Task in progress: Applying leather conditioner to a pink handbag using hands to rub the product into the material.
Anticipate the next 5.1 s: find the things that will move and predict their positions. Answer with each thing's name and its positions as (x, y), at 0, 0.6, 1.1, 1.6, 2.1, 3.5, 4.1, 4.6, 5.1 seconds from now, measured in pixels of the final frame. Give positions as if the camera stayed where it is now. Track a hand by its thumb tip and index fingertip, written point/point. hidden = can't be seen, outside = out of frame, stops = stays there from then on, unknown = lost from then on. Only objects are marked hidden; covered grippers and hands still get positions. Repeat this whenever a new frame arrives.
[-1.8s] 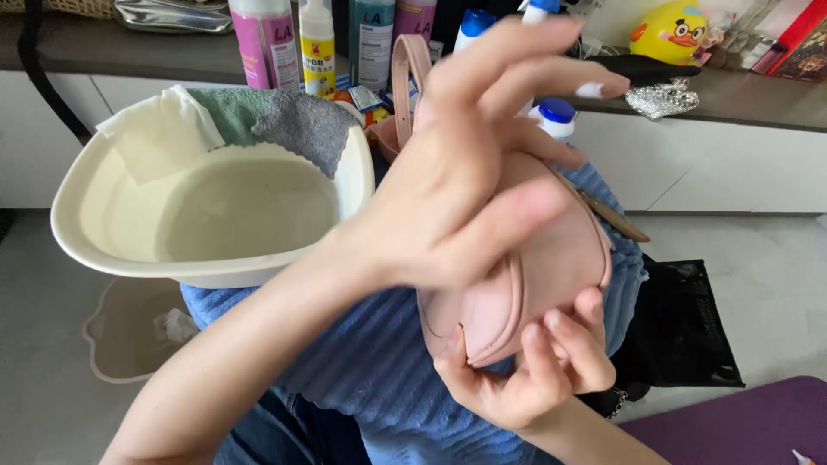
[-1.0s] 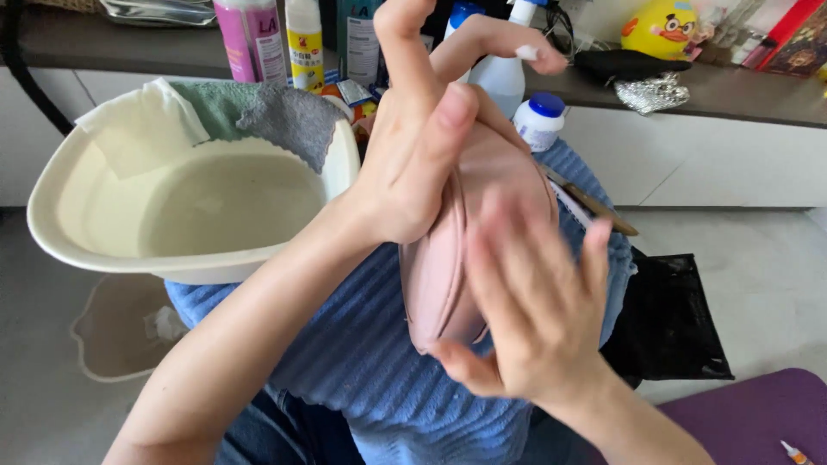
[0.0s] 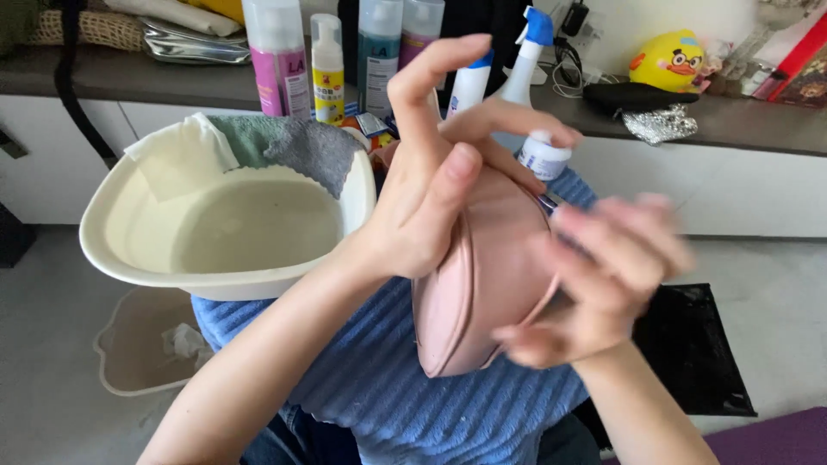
pink leather handbag: (485, 265) (479, 269) (465, 261) (463, 257) (462, 254) (449, 255) (451, 250) (445, 261) (452, 263)
left hand: (471, 154)/(474, 50) (474, 164)/(469, 54) (448, 137)/(449, 52) (425, 132)/(424, 52) (419, 125)/(413, 49) (396, 133)/(387, 54) (388, 126)/(364, 35) (425, 128)/(427, 50) (427, 139)/(487, 129)
right hand: (508, 339)/(529, 244) (563, 305)/(570, 193) (537, 384)/(521, 339) (477, 401)/(452, 351) (459, 390)/(446, 349) (450, 394)/(430, 359) (443, 380)/(419, 342) (458, 331)/(447, 271) (485, 396)/(466, 379)

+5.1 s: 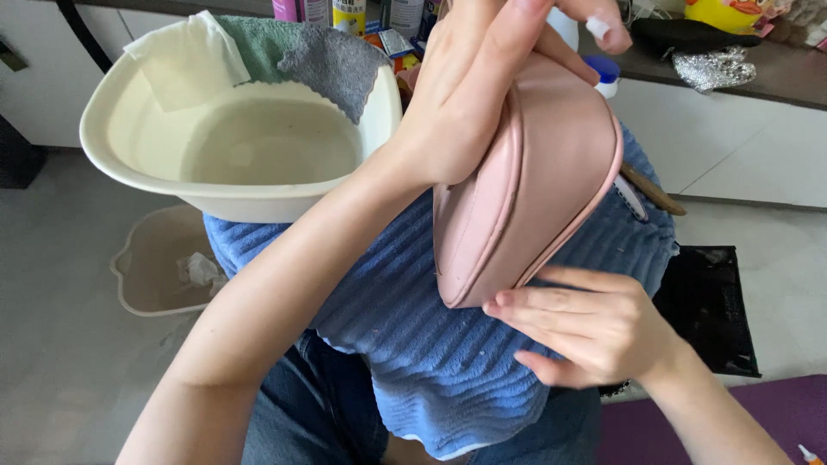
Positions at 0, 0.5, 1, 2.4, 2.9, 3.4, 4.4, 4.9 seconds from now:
pink leather handbag: (523, 181) (537, 180) (599, 218) (542, 239) (519, 232) (484, 255) (510, 269) (521, 243)
left hand: (525, 4)/(593, 7) (547, 11)/(609, 45) (508, 69)/outside (519, 207)/(506, 183) (427, 111)/(421, 25) (455, 82)/(491, 66) (506, 132)/(535, 134) (579, 246)/(638, 289)
right hand: (519, 338)/(501, 319) (450, 279)/(553, 237) (625, 275)/(682, 228) (541, 278)/(587, 279) (532, 288)/(586, 286) (455, 390)/(459, 273) (570, 400)/(564, 373) (638, 384)/(725, 382)

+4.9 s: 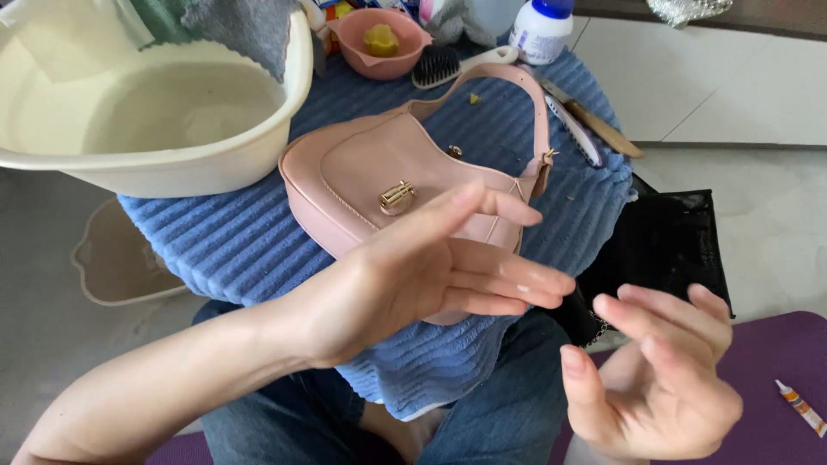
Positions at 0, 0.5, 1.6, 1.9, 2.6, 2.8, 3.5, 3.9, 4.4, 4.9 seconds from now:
pink leather handbag: (403, 191) (403, 191) (431, 226) (408, 226) (426, 243) (425, 246) (473, 186) (459, 167) (440, 153) (440, 174)
left hand: (459, 188)/(544, 235) (481, 236)/(541, 209) (597, 155)/(588, 125) (603, 178)/(615, 125) (602, 245)/(683, 58) (591, 259)/(676, 74) outside outside outside outside
right hand: (571, 340)/(651, 332) (527, 305)/(613, 285) (568, 314)/(628, 268) (568, 312)/(627, 264) (480, 345)/(564, 339) (484, 343)/(558, 340) (466, 273)/(489, 240) (459, 306)/(447, 257) (439, 334)/(414, 285) (481, 218)/(478, 140)

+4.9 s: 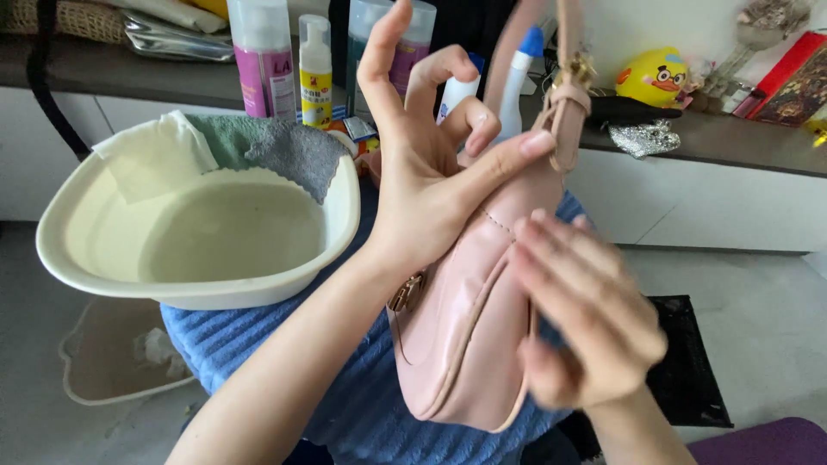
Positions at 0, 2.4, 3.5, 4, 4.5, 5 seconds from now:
pink leather handbag: (476, 304) (464, 236) (469, 293) (450, 331) (409, 264) (440, 290)
left hand: (531, 155)/(401, 23) (485, 107)/(401, 31) (547, 187)/(443, 41) (532, 238)/(429, 73) (410, 149)/(327, 61) (403, 156)/(320, 77)
right hand: (521, 353)/(512, 284) (483, 395)/(468, 323) outside/(448, 397) outside/(421, 407) (434, 318)/(477, 210) (479, 272)/(491, 241)

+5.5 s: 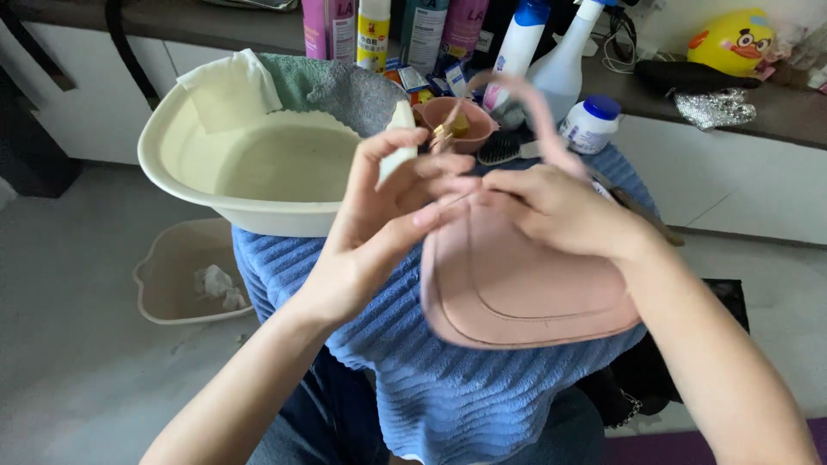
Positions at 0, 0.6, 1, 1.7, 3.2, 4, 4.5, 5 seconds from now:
pink leather handbag: (523, 271) (507, 276) stops
left hand: (434, 218)/(421, 131) (502, 405)/(547, 293) (460, 441)/(537, 348) (453, 461)/(540, 373) (483, 359)/(426, 244) (399, 271)/(408, 238) (405, 285)/(410, 239) (404, 277)/(404, 229)
right hand: (491, 203)/(470, 197) (536, 247)/(520, 207) (539, 276)/(520, 234) (591, 319)/(513, 307) (496, 366)/(474, 265) (457, 345)/(488, 250) (547, 367)/(477, 286) (501, 376)/(459, 290)

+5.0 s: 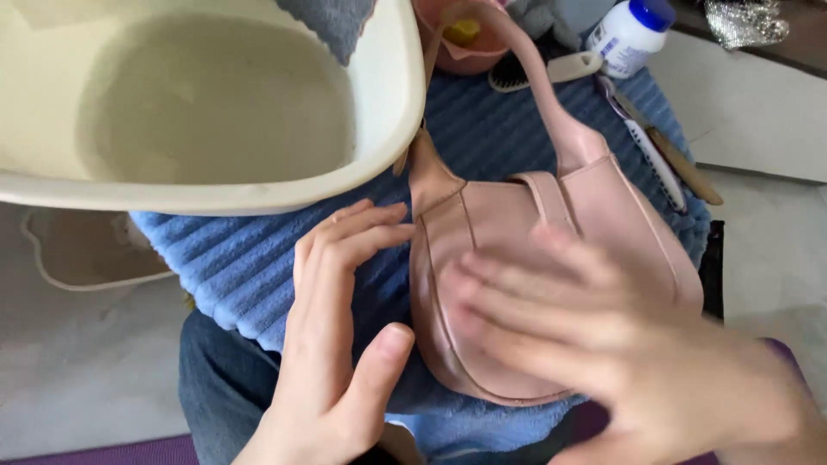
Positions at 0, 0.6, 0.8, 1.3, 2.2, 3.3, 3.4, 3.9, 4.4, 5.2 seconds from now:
left hand: (417, 334)/(408, 231) (408, 334)/(404, 241) (405, 329)/(401, 241) (400, 330)/(400, 246) (404, 330)/(402, 246) (408, 317)/(406, 241) (413, 317)/(410, 239) (413, 320)/(407, 239) (400, 323)/(398, 239) outside/(654, 314)
right hand: outside/(484, 318) outside/(506, 376) (533, 463)/(442, 292) (532, 408)/(466, 254) (528, 355)/(442, 243) outside/(630, 372) (696, 391)/(584, 308) (558, 430)/(563, 297) (526, 444)/(548, 295) (759, 387)/(725, 275)

